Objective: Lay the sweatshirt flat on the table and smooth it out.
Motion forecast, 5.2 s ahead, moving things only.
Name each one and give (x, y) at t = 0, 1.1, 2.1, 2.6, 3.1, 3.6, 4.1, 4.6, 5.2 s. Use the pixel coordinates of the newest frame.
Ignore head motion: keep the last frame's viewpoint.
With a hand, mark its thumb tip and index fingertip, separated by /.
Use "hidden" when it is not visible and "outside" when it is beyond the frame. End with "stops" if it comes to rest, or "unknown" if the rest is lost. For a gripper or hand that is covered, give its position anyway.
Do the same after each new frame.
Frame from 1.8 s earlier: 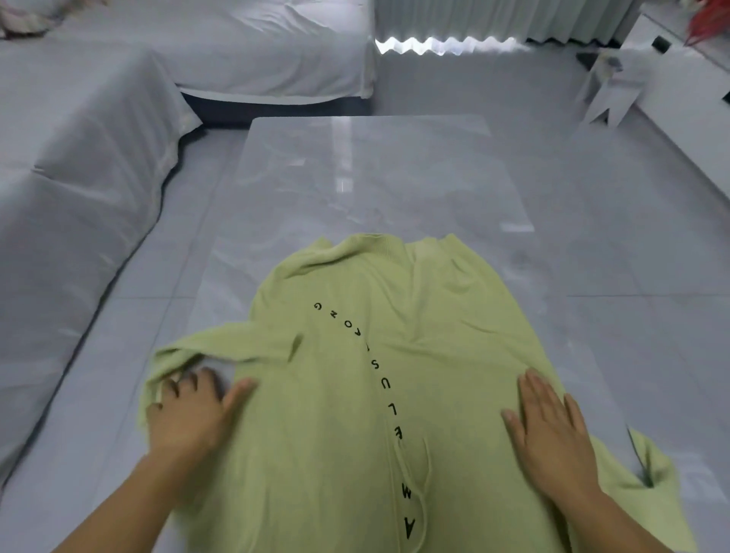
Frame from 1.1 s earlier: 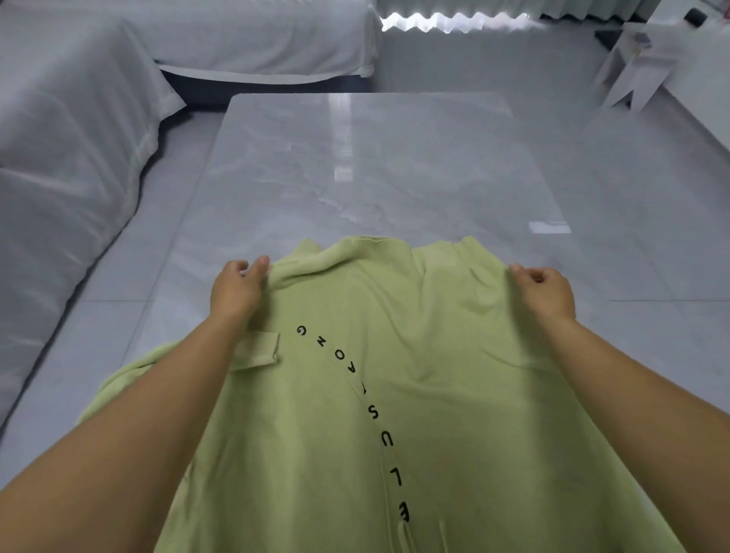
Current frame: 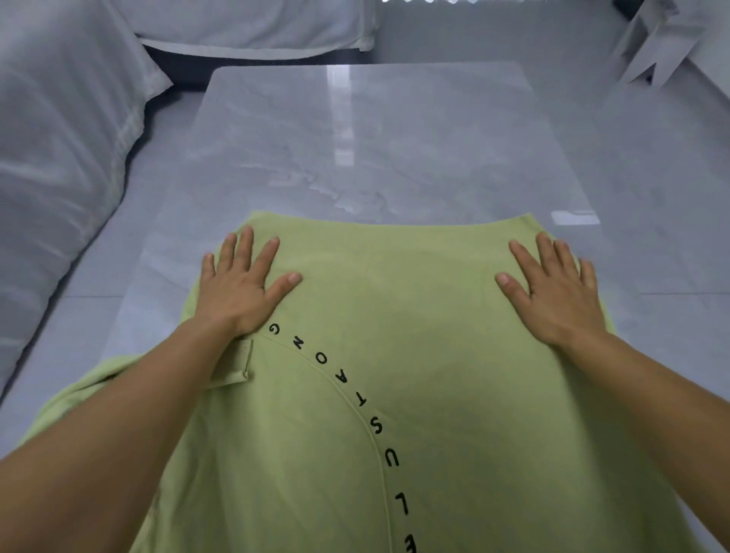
light green hooded sweatshirt: (405, 468) (408, 530) (403, 523) outside outside outside outside outside (407, 537)
left hand: (298, 270)/(272, 232) (226, 550)/(228, 481) (133, 344)/(135, 354) outside outside (44, 464)/(75, 430) outside/(90, 433) outside outside
right hand: (502, 275)/(514, 240) (489, 493)/(501, 425) outside/(457, 497) outside outside outside outside outside outside

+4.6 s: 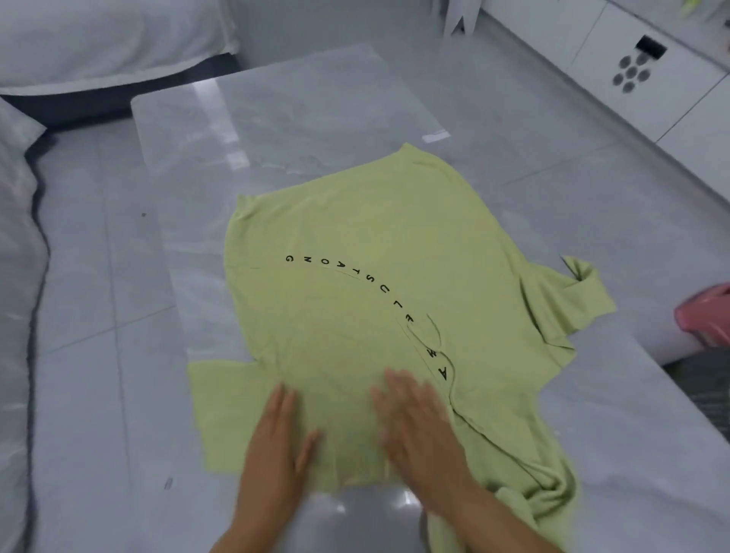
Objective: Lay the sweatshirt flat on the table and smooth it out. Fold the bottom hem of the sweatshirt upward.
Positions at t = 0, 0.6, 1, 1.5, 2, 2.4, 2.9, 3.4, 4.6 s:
light green hooded sweatshirt: (401, 314) (404, 314) (409, 312) (409, 313) (408, 316) (410, 316) (406, 317) (403, 318) (432, 332)
left hand: (316, 418)/(294, 391) (566, 390)/(531, 361) (562, 415)/(532, 369) (567, 407)/(535, 377) (571, 423)/(541, 385) (576, 391)/(552, 362) (543, 355)/(512, 323) (553, 360)/(525, 326) outside
right hand: (382, 419)/(374, 384) (608, 272)/(598, 305) (657, 210)/(665, 202) (630, 242)/(633, 225) (539, 273)/(528, 269) (551, 247)/(559, 244) (518, 241)/(537, 246) (534, 256)/(528, 231) (622, 551)/(609, 543)

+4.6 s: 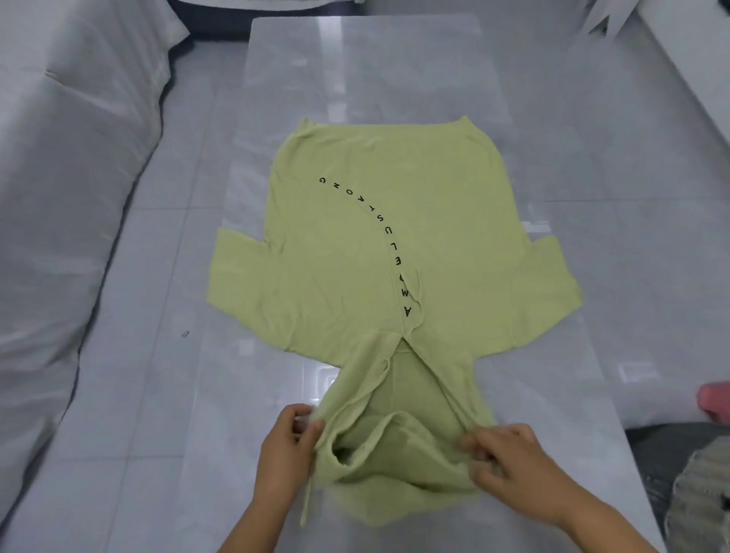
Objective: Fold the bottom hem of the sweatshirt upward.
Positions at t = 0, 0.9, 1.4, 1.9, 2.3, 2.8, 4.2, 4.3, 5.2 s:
light green hooded sweatshirt: (396, 257) (397, 260) (398, 262) (399, 266) (399, 263) (399, 264) (396, 266) (397, 265) (395, 273)
left hand: (322, 418)/(320, 412) (321, 423)/(328, 422) (313, 422)/(321, 414) (325, 437)/(307, 432) (306, 411)/(302, 416) (326, 428)/(320, 426) outside outside (311, 455)/(312, 456)
right hand: (468, 467)/(462, 459) (478, 438)/(481, 437) (477, 433)/(488, 427) (497, 441)/(496, 436) (513, 420)/(508, 426) (484, 446)/(485, 440) outside outside (371, 475)/(370, 460)

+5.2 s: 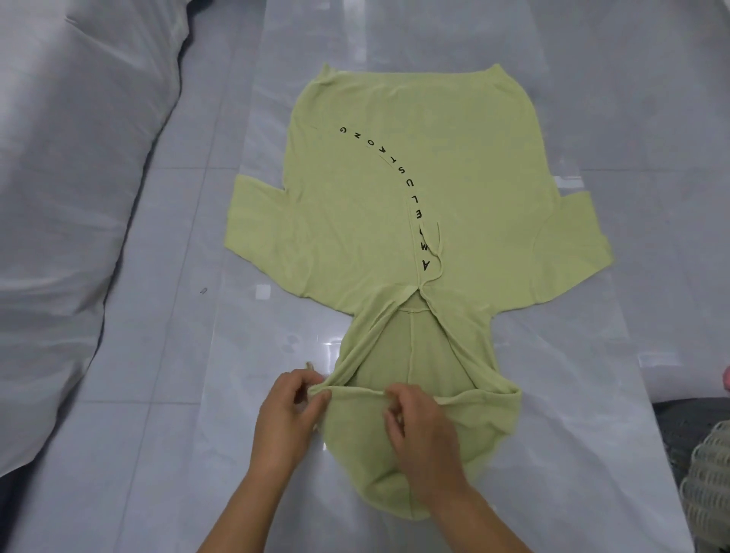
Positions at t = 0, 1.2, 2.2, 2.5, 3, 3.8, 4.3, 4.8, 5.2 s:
left hand: (325, 390)/(326, 389) (342, 440)/(333, 455) (375, 248)/(370, 219) (412, 314)/(401, 288) (433, 402)/(434, 359) (450, 383)/(472, 387) (406, 353)/(456, 377) (461, 384)/(458, 344) (464, 405)/(446, 361)
right hand: (384, 412)/(384, 398) (391, 425)/(405, 439) (358, 426)/(373, 395) (362, 422)/(372, 393) (502, 394)/(521, 375) (490, 424)/(480, 397) (461, 442)/(451, 414) (441, 456)/(447, 416) (497, 415)/(503, 395)

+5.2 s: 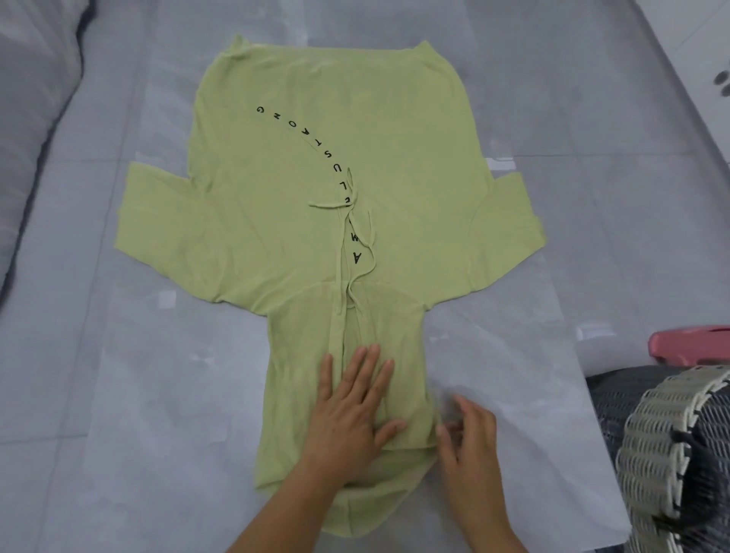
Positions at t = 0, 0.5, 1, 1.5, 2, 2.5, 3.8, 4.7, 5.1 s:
left hand: (401, 408)/(383, 360) (408, 413)/(394, 367) (331, 418)/(324, 372) (343, 464)/(358, 411) (331, 475)/(310, 421) (341, 541)/(343, 534) (339, 465)/(335, 455) (355, 421)/(352, 428) (372, 392)/(380, 355)
right hand: (436, 415)/(442, 391) (447, 438)/(447, 449) (384, 403)/(380, 369) (359, 520)/(368, 495) (382, 537)/(388, 530) (393, 527)/(388, 534) (399, 454)/(401, 429) (415, 435)/(419, 437) (431, 426)/(440, 459)

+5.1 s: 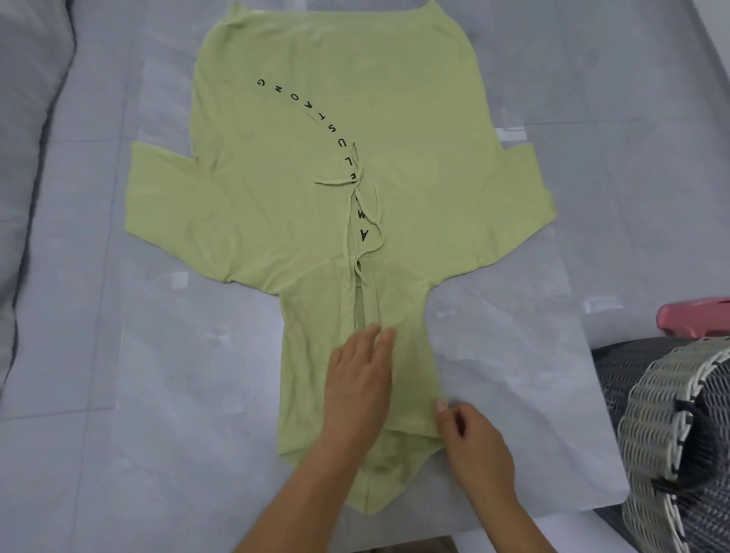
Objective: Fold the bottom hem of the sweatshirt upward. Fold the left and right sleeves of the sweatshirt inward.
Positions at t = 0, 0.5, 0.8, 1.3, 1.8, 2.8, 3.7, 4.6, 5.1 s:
light green hooded sweatshirt: (351, 174) (357, 174) (355, 174) (353, 176) (354, 176) (348, 186) (337, 189) (346, 166) (345, 158)
left hand: (381, 367)/(389, 332) (422, 337)/(414, 302) (417, 333)/(408, 302) (415, 325)/(418, 295) (416, 322)/(411, 292) (352, 401)/(344, 358) (302, 427)/(324, 410) (293, 139)/(288, 153) (330, 166)/(321, 154)
right hand: (438, 398)/(447, 428) (438, 414)/(437, 429) (427, 324)/(426, 335) (449, 339)/(444, 354) (445, 348)/(451, 356) (369, 402)/(369, 359) (410, 426)/(382, 405) (379, 124)/(380, 148) (349, 146)/(348, 133)

